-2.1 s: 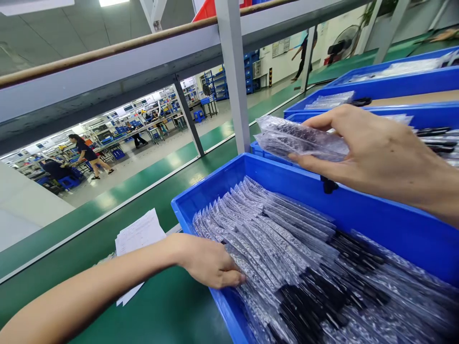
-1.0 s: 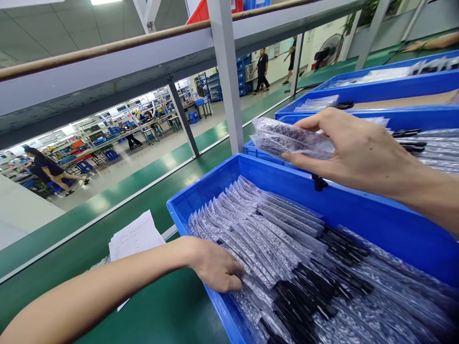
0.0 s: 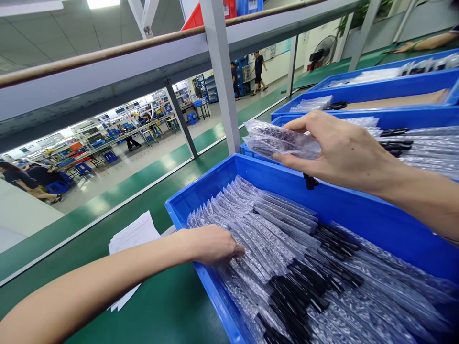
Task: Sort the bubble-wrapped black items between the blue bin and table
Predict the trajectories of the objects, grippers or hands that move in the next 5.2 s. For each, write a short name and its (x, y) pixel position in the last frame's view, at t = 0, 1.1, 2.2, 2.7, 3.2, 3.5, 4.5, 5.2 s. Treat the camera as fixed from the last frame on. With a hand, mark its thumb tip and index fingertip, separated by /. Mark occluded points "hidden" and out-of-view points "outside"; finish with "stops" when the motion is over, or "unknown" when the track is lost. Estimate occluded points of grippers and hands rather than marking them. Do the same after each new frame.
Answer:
bundle of bubble-wrapped black items: (284, 142) (278, 152) (278, 148) (280, 150) (279, 149) (279, 150) (282, 149) (282, 148)
left hand: (230, 262)/(232, 264) (230, 259)/(232, 264) (208, 231)/(203, 233) (198, 226)/(198, 227) (204, 229)/(206, 229) (212, 219)/(223, 214) (236, 203)/(241, 201) (234, 241)/(225, 249)
right hand: (277, 154)/(281, 132) (274, 159)/(275, 141) (275, 159)/(276, 138) stops

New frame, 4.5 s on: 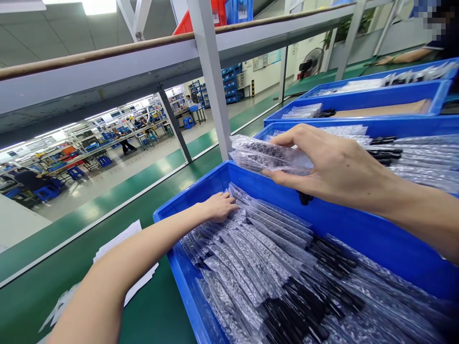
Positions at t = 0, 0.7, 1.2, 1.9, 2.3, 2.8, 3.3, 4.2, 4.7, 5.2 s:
bundle of bubble-wrapped black items: (273, 159) (273, 158) (273, 157) (271, 158) (270, 158) (272, 155) (271, 154) (275, 146) (277, 144) (279, 143)
left hand: (228, 212)/(234, 210) (223, 260)/(214, 269) (218, 302)/(220, 299) (233, 304)/(230, 290) (244, 283)/(247, 273) (261, 256)/(271, 236) (278, 234)/(281, 222) outside outside outside
right hand: (272, 167)/(270, 148) (265, 173)/(269, 147) (264, 171)/(269, 144) (265, 169)/(268, 147) (267, 168)/(268, 148) (270, 165)/(270, 146) (272, 164)/(272, 147) (271, 160)/(276, 140) (276, 158)/(279, 137) (278, 157)/(280, 138)

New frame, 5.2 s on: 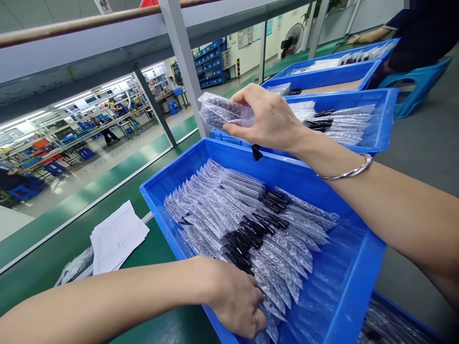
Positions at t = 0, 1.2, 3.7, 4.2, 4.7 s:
bundle of bubble-wrapped black items: (229, 115) (226, 115) (173, 198) hidden hidden
left hand: (261, 322)/(252, 318) (269, 282)/(279, 270) unknown
right hand: (228, 126)/(230, 111) (229, 126)/(227, 110) (180, 203)/(172, 198) unknown

